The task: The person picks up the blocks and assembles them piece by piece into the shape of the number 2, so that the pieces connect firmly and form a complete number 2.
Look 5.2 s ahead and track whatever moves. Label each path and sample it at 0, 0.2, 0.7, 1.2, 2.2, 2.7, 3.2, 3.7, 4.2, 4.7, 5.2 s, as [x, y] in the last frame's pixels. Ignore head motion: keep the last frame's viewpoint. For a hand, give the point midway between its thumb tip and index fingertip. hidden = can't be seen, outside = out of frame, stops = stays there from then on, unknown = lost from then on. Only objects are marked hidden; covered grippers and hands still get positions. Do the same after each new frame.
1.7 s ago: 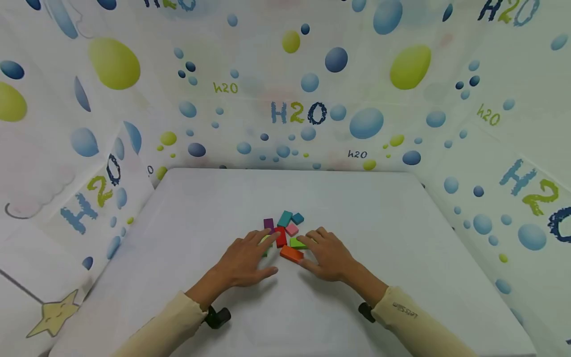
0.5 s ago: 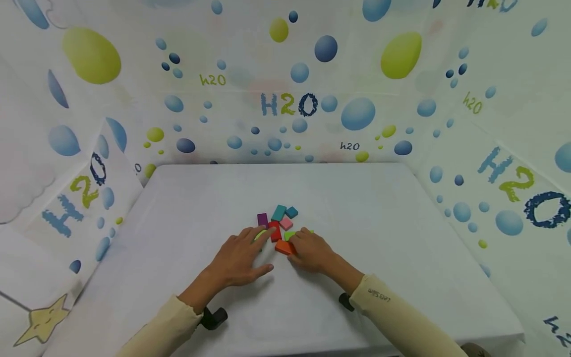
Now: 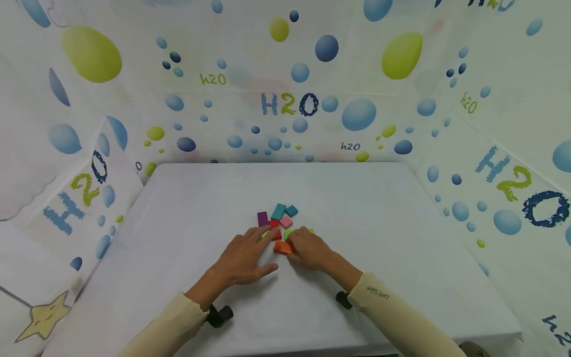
orange rectangular block: [285, 248] [285, 249] [286, 255] [290, 260] [297, 266] stops
right hand: [280, 251] [281, 250] [283, 257] [286, 261] [293, 266] [294, 267] [293, 268] [292, 257] [296, 241] [297, 235] [298, 236]

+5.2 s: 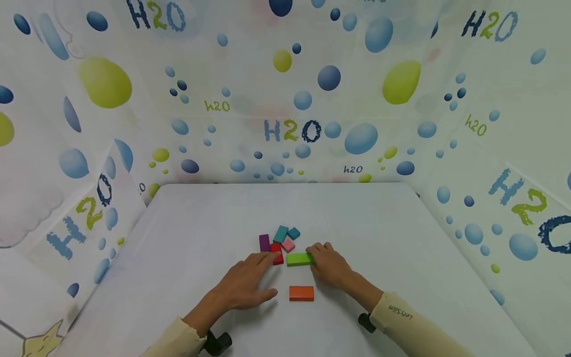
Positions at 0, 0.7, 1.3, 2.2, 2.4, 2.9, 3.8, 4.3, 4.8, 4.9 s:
long lime green block: [302, 259] [301, 261] [298, 263] [289, 269] [287, 269] [278, 272] [269, 285] [269, 291] stops
left hand: [272, 273] [271, 273] [267, 273] [263, 276] stops
right hand: [302, 259] [303, 262] [298, 265] [291, 271] [288, 272] [279, 275] [271, 287] [270, 293] stops

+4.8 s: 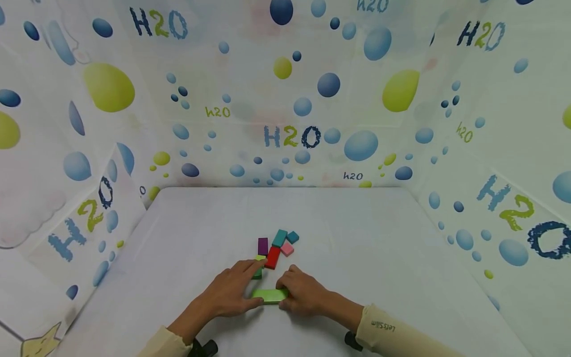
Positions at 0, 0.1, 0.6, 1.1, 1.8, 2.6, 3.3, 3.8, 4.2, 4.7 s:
red rectangular block: [272, 257] [272, 257] [272, 257] [272, 257] [272, 257] [271, 259] [269, 262] [270, 264] [271, 267] [273, 274]
left hand: [259, 280] [258, 280] [258, 280] [264, 276] [269, 264] [263, 258] [258, 259] [256, 262] [255, 266] [256, 273]
right hand: [271, 297] [271, 297] [273, 300] [274, 286] [271, 260] [265, 256] [264, 259] [267, 264] [268, 267] [270, 275]

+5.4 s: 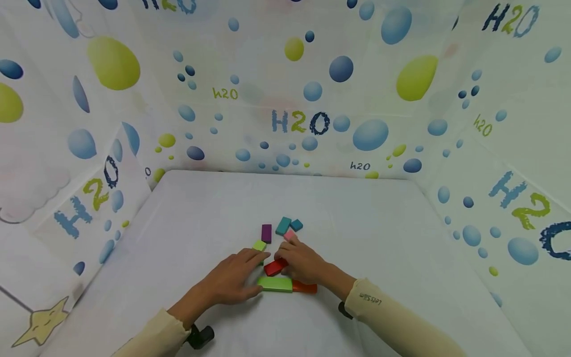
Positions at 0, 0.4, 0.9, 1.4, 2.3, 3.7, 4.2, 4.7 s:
teal rectangular block: [283, 226] [283, 226] [283, 226] [282, 225] [282, 231] [294, 235] [299, 250] [299, 253]
left hand: [260, 272] [263, 273] [269, 279] [268, 285] stops
right hand: [272, 266] [271, 265] [278, 244] [277, 233] [281, 231] [294, 236] [297, 249] [296, 253]

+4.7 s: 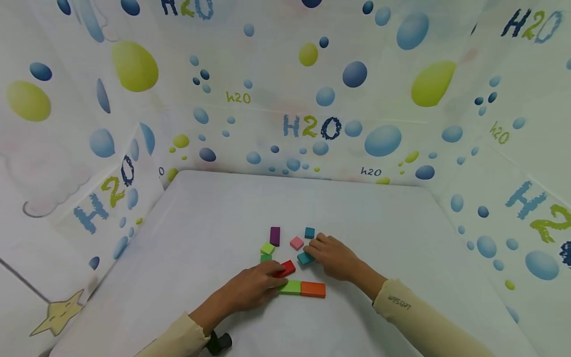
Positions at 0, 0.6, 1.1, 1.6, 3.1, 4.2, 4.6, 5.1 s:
right hand: [304, 257] [301, 260] [298, 260] [297, 261] [274, 233] [273, 232] [279, 232] [293, 233]

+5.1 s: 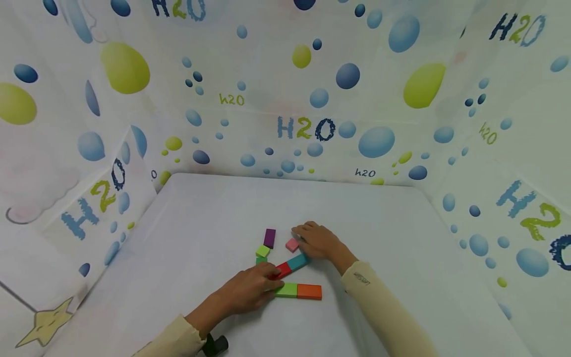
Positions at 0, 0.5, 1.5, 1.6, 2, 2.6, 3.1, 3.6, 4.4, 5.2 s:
small blue square block: hidden [306, 238] [312, 241] [312, 241] [312, 245] [311, 247] [312, 248] [312, 249] [312, 250] hidden
right hand: [288, 235] [300, 240] [304, 241] [304, 242] [304, 246] [302, 249] [303, 250] [303, 251] [305, 250] [292, 241]

